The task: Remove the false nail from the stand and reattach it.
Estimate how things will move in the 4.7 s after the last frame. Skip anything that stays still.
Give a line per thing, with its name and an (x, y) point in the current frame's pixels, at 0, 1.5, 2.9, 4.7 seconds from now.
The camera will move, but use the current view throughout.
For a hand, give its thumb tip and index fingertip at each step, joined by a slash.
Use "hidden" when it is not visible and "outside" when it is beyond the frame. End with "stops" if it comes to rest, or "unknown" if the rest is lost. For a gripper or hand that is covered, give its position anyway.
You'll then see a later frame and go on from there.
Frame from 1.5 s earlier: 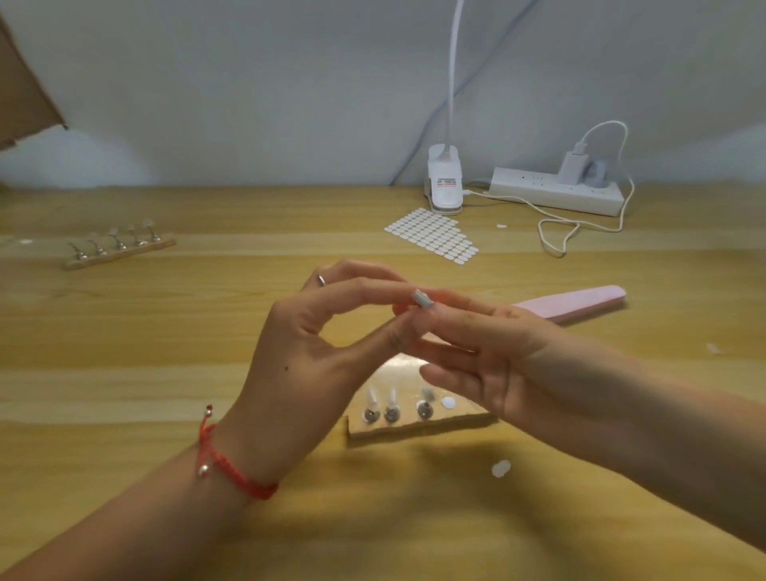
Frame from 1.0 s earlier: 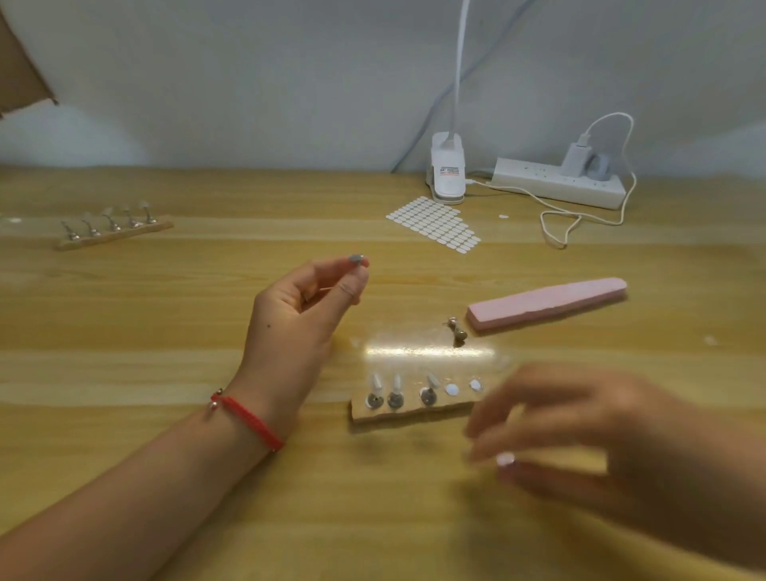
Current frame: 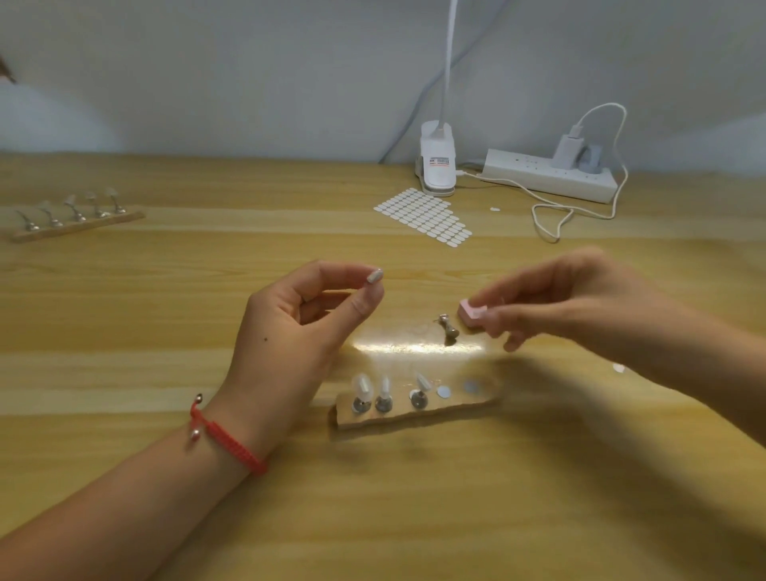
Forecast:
metal stand with long false nail: (373, 277) (418, 309) (416, 300) (447, 314)
left hand: (382, 289)/(385, 275) (419, 322)/(418, 299) (414, 315)/(410, 298) (448, 337)/(442, 338)
right hand: (487, 328)/(467, 309) (459, 319)/(460, 296) (452, 294)/(423, 275) (411, 294)/(425, 409)

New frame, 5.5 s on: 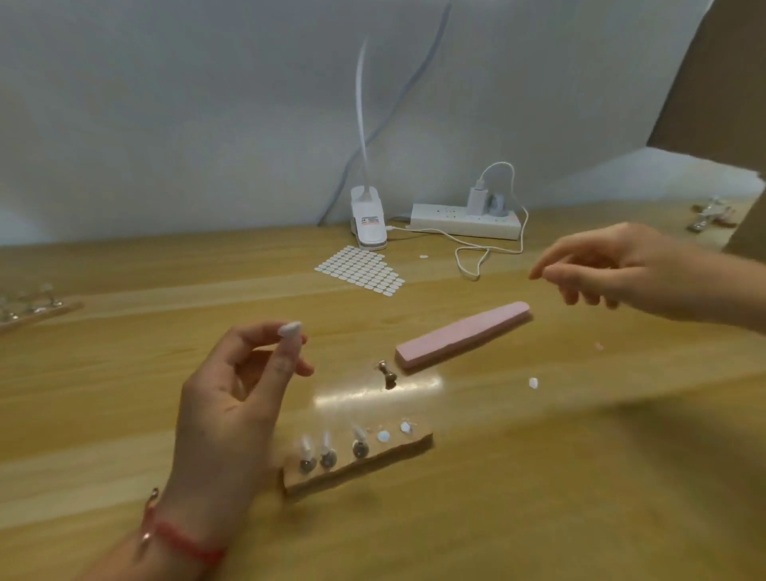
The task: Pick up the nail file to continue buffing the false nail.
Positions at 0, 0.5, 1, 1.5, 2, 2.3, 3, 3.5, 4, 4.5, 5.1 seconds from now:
pink nail file: (464, 335) (452, 317) (374, 340) (381, 331) (368, 348) (345, 405) (390, 356) (373, 392) (363, 407) (436, 298) (403, 333)
metal stand with long false nail: (290, 329) (293, 330) hidden hidden hidden hidden hidden hidden hidden (360, 366) (364, 372)
left hand: (302, 329)/(299, 326) (293, 342)/(306, 328) (330, 364)/(344, 344) (346, 374)/(357, 353) (354, 386)/(358, 348) (348, 406)/(368, 362) (366, 393)/(379, 387) (357, 390)/(383, 386) (351, 387)/(379, 380) (359, 377)/(375, 376) (353, 394)/(376, 383)
right hand: (540, 267)/(522, 278) (458, 317)/(423, 299) (413, 341)/(365, 330) (422, 341)/(375, 328) (410, 356)/(361, 341) (403, 375)/(346, 369) (399, 371)/(365, 367) (388, 380)/(358, 379) (385, 391)/(347, 400) (460, 292)/(438, 253) (416, 347)/(375, 351)

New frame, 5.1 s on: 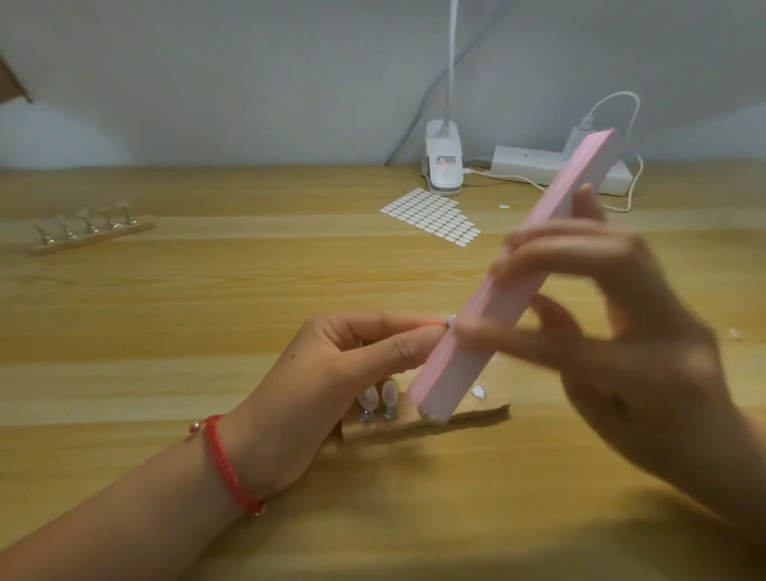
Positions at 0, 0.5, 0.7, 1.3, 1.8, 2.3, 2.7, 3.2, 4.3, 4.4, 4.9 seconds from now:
pink nail file: (515, 276) (537, 239) (523, 244) (502, 273) (503, 274) (523, 256) (464, 316) (585, 214) (456, 331) (485, 299) (561, 288)
metal stand with long false nail: (449, 321) (447, 315) (446, 313) (444, 307) (443, 307) (443, 306) (437, 305) (428, 303) hidden hidden (417, 297)
left hand: (436, 345)/(460, 337) (435, 335)/(460, 331) (432, 326)/(456, 322) (430, 320)/(454, 326) (444, 336)/(455, 330) (434, 333)/(454, 326) (448, 347)/(460, 336) (452, 335)/(447, 310) (441, 335)/(452, 314) (438, 333)/(451, 312) (419, 299)/(440, 303)
right hand: (514, 300)/(464, 299) (525, 264)/(481, 250) (501, 276)/(448, 273) (493, 295)/(454, 292) (488, 299)/(449, 292) (488, 288)/(446, 284) (453, 350)/(416, 336) (597, 234)/(583, 182) (498, 327)/(432, 329) (516, 313)/(456, 287) (567, 299)/(526, 262)

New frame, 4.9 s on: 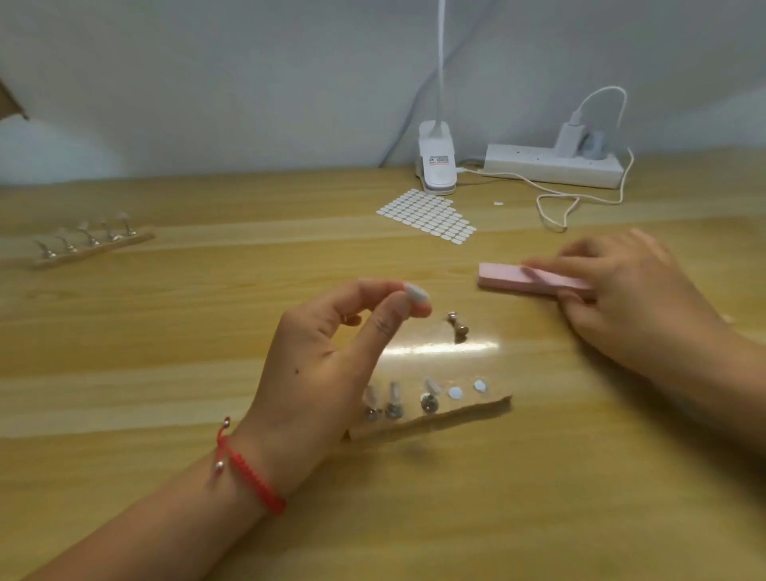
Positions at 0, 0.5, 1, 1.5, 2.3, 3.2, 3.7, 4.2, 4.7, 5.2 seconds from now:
pink nail file: (557, 281) (578, 283) (578, 283) (578, 283) (578, 283) (578, 283) (578, 283) (502, 237) (463, 293) (457, 296)
metal stand with long false nail: (415, 295) (454, 327) (466, 326) (453, 384) stops
metal stand with small false nail: (458, 326) (458, 326) (458, 326) (458, 326) (449, 322) (473, 332) (430, 298) (421, 295) hidden hidden
left hand: (417, 297)/(438, 299) (452, 332)/(406, 319) (423, 307)/(396, 300) (390, 290)/(381, 287) (457, 344)/(456, 316) (502, 392)/(468, 369) (465, 329)/(442, 307) (428, 310)/(436, 286) (412, 308)/(428, 289) (421, 319)/(442, 261)
right hand: (563, 292)/(521, 257) (464, 341)/(427, 289) (476, 339)/(446, 303) (482, 308)/(464, 300) (463, 337)/(447, 293) (483, 364)/(459, 321) (498, 281)/(483, 257) (524, 266)/(494, 204) (500, 315)/(452, 290) (500, 320)/(451, 300)

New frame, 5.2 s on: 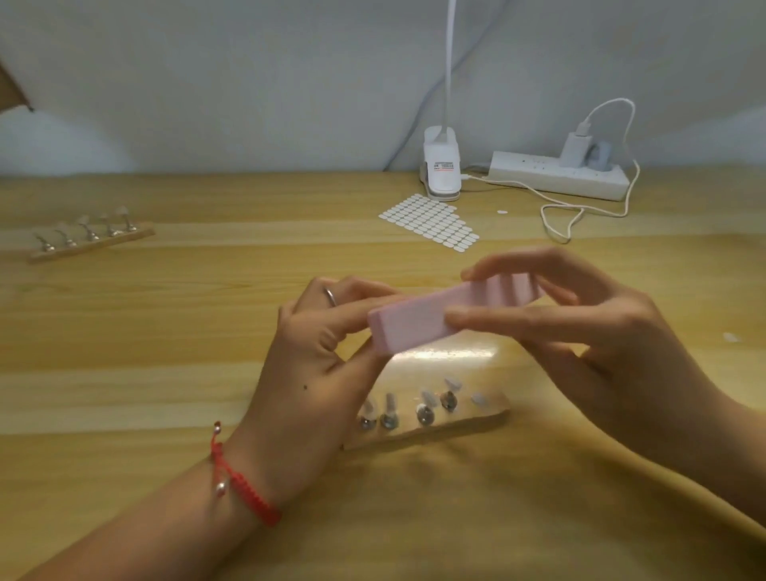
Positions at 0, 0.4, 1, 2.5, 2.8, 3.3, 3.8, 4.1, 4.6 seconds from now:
pink nail file: (457, 308) (444, 334) (423, 373) (492, 287) (487, 297) (527, 270) (543, 305) stops
metal stand with small false nail: hidden hidden hidden hidden hidden (433, 316) (448, 340) (456, 352) (456, 353)
left hand: (420, 330)/(443, 272) (428, 361)/(453, 284) (436, 366)/(433, 258) (448, 349)/(464, 343) (432, 347)/(471, 345) (443, 349)/(441, 315) (472, 377)/(461, 338) (478, 396)/(466, 354) (479, 393)/(464, 354)
right hand: (500, 333)/(451, 312) (504, 339)/(447, 332) (492, 342)/(439, 341) (510, 294)/(460, 286) (505, 301)/(457, 298) (552, 274)/(507, 244) (491, 331)/(474, 271) (468, 360)/(448, 324) (464, 369)/(450, 331)

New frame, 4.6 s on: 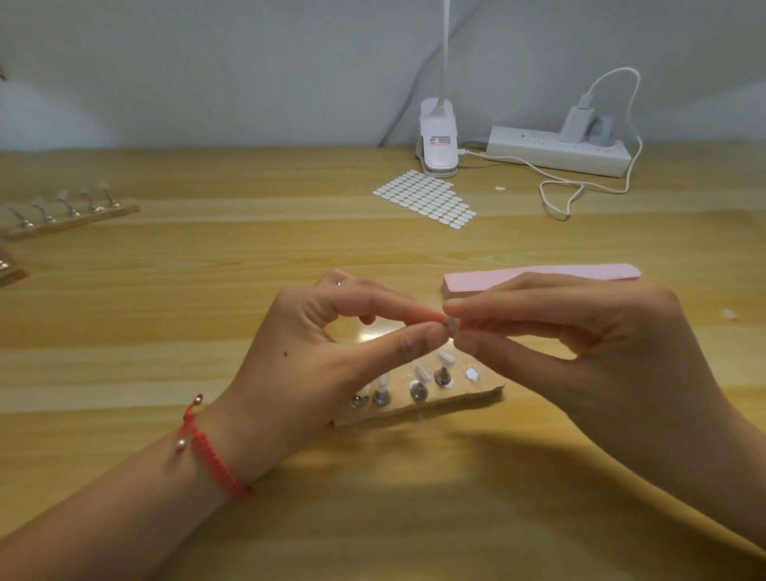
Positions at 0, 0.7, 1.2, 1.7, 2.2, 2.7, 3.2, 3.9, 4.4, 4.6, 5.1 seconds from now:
pink nail file: (541, 274) (541, 274) (541, 274) (541, 274) (524, 286) (525, 218) (509, 237) (488, 253) (599, 185) (578, 261) (643, 269)
metal stand with small false nail: (450, 326) (465, 337) (474, 343) (469, 350) (411, 277) (424, 294) (435, 313) (412, 340) (410, 299) (368, 255) (378, 266)
left hand: (473, 366)/(458, 326) (464, 344)/(476, 320) (478, 356)/(492, 328) (472, 355)/(489, 339) (414, 299)/(428, 272) (422, 323)/(437, 307) (431, 335)/(453, 322) (425, 330)/(436, 346) (419, 314)/(430, 303) (369, 262)/(384, 251) (372, 270)/(395, 260)
right hand: (459, 342)/(444, 303) (481, 355)/(450, 273) (484, 344)/(433, 238) (483, 346)/(438, 234) (521, 295)/(487, 265) (517, 271)/(477, 258) (503, 283)/(460, 278) (501, 272)/(457, 273) (594, 213)/(570, 181) (582, 271)/(546, 238) (480, 286)/(456, 288)

